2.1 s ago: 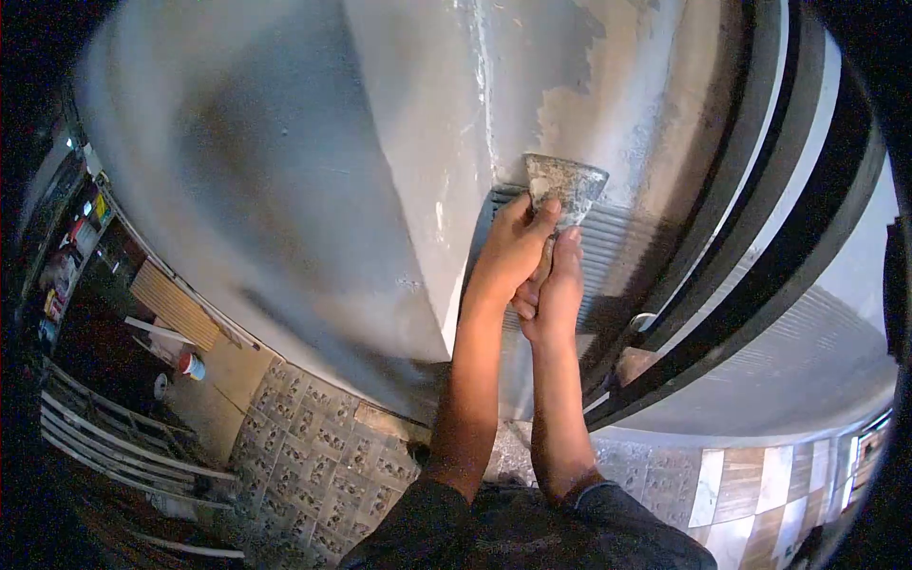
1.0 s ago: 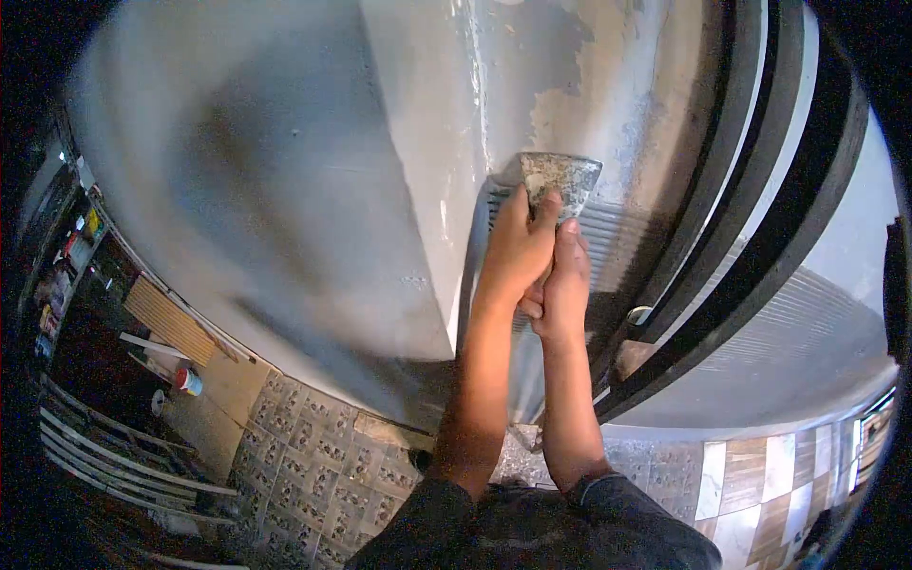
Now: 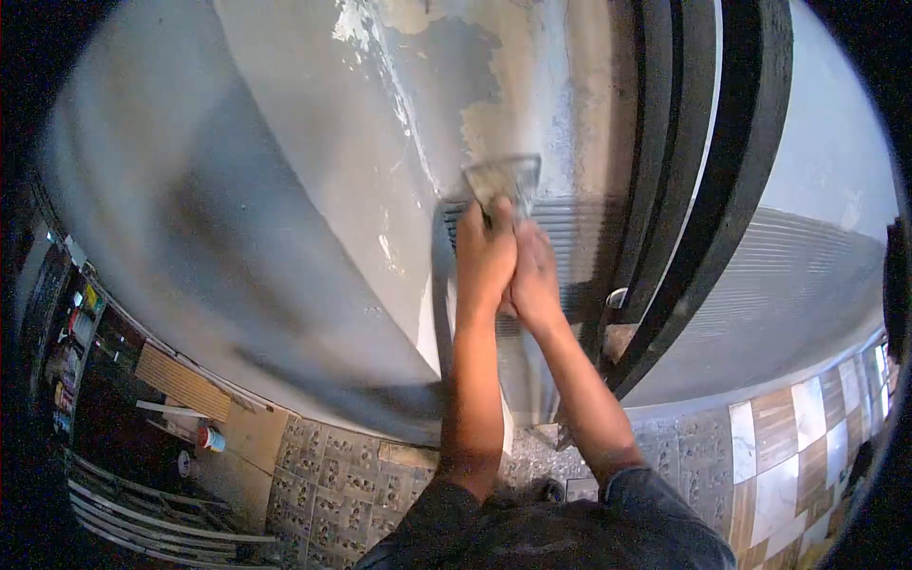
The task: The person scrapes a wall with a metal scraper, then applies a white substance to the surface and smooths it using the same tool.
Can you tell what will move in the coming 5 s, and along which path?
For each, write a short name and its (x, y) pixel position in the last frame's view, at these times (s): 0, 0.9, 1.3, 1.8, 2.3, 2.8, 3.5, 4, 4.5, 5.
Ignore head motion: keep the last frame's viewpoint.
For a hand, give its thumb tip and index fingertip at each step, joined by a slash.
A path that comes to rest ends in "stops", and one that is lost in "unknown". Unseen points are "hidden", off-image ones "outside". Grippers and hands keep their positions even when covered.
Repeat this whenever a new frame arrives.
metal scraper with wooden handle: (506, 197) (509, 188) (514, 194) (514, 200) (501, 172) (508, 193) (506, 184) (508, 180) (504, 172) (516, 197)
left hand: (502, 193)/(501, 200) (503, 184)/(500, 192) (506, 189)/(486, 185) (510, 195)/(492, 188) (507, 173)/(484, 175) (509, 191)/(487, 193) (508, 185)/(485, 184) (508, 184)/(489, 190) (499, 177)/(481, 178) (517, 194)/(491, 190)
right hand: (522, 216)/(501, 232) (524, 212)/(490, 227) (531, 217)/(496, 233) (533, 220)/(504, 249) (521, 199)/(491, 225) (517, 218)/(486, 244) (528, 207)/(496, 239) (527, 205)/(500, 239) (522, 196)/(497, 218) (527, 220)/(502, 245)

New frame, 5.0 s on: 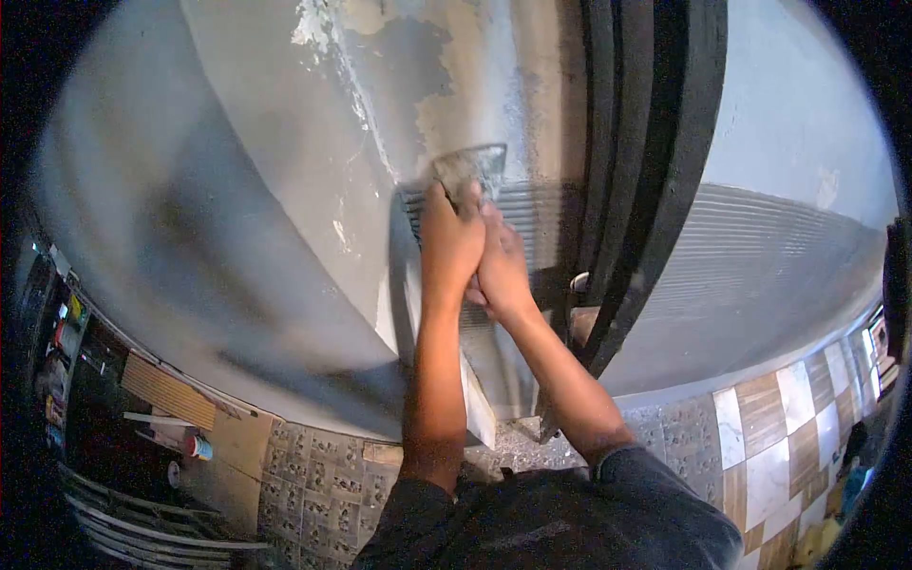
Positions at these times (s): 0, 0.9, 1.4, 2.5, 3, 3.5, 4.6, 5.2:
metal scraper with wooden handle: (473, 184) (468, 193) (462, 188) (467, 185) (466, 280) (512, 337) (491, 338) (499, 315)
left hand: (472, 181)/(450, 180) (468, 193)/(452, 201) (459, 191)/(448, 197) (464, 170)/(452, 176) (466, 281)/(462, 283) (507, 327)/(510, 333) (498, 330)/(488, 340) (486, 308)/(489, 306)
right hand: (483, 205)/(460, 231) (478, 216)/(443, 242) (470, 214)/(442, 240) (482, 198)/(452, 228) (483, 293)/(466, 303) (517, 349)/(505, 368) (499, 363)/(500, 349) (520, 344)/(525, 333)

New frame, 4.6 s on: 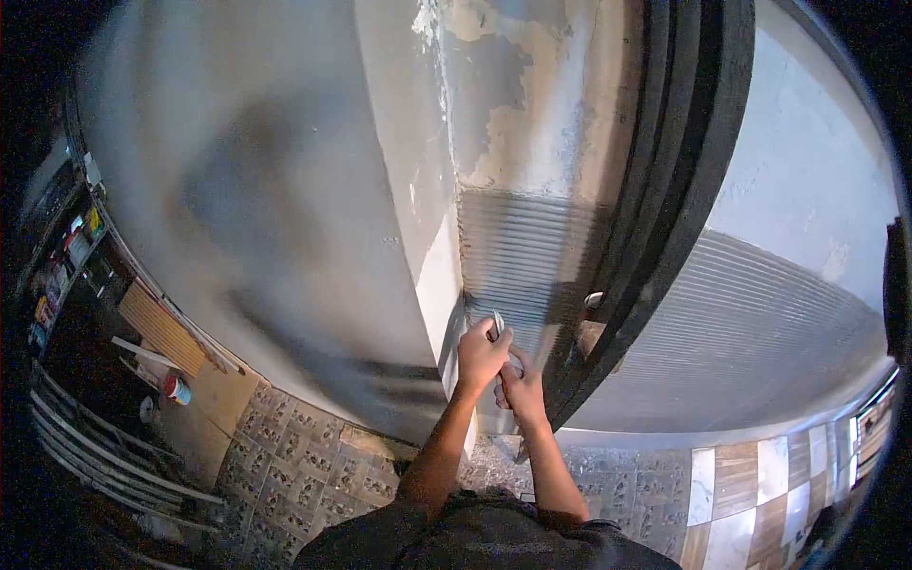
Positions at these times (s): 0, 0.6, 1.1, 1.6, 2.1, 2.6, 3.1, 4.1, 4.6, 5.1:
metal scraper with wooden handle: (500, 335) (513, 314) (549, 164) outside outside outside outside outside hidden hidden
left hand: (509, 327)/(497, 336) (503, 305)/(505, 306) (532, 146)/(539, 168) (573, 18)/outside outside outside outside outside unknown
right hand: (503, 360)/(506, 349) (527, 342)/(533, 335) (569, 208)/(575, 198) outside outside outside outside outside unknown

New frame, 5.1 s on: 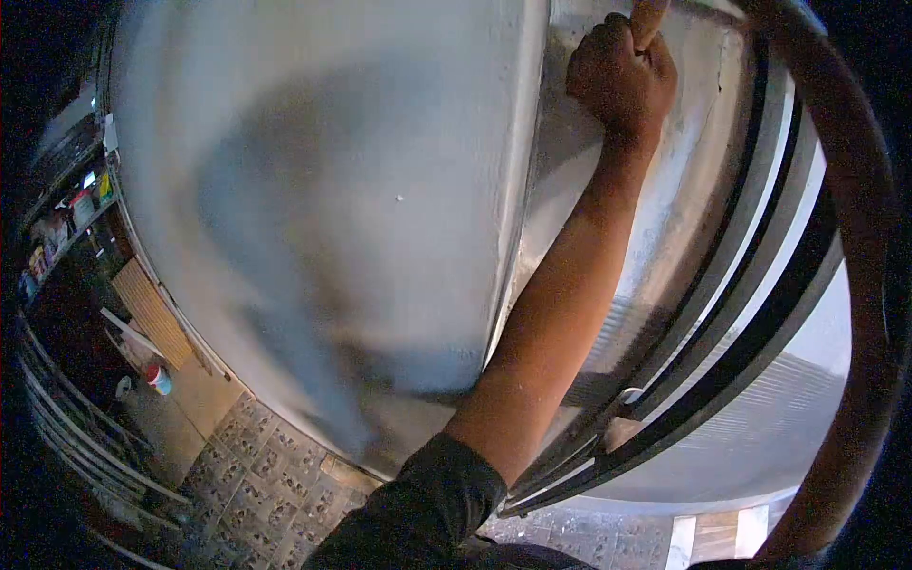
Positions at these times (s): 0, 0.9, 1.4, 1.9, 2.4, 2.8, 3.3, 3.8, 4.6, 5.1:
metal scraper with wooden handle: hidden (645, 29) (653, 44) (651, 142) (636, 237) (648, 213) (611, 168) (601, 163) (585, 162) (586, 184)

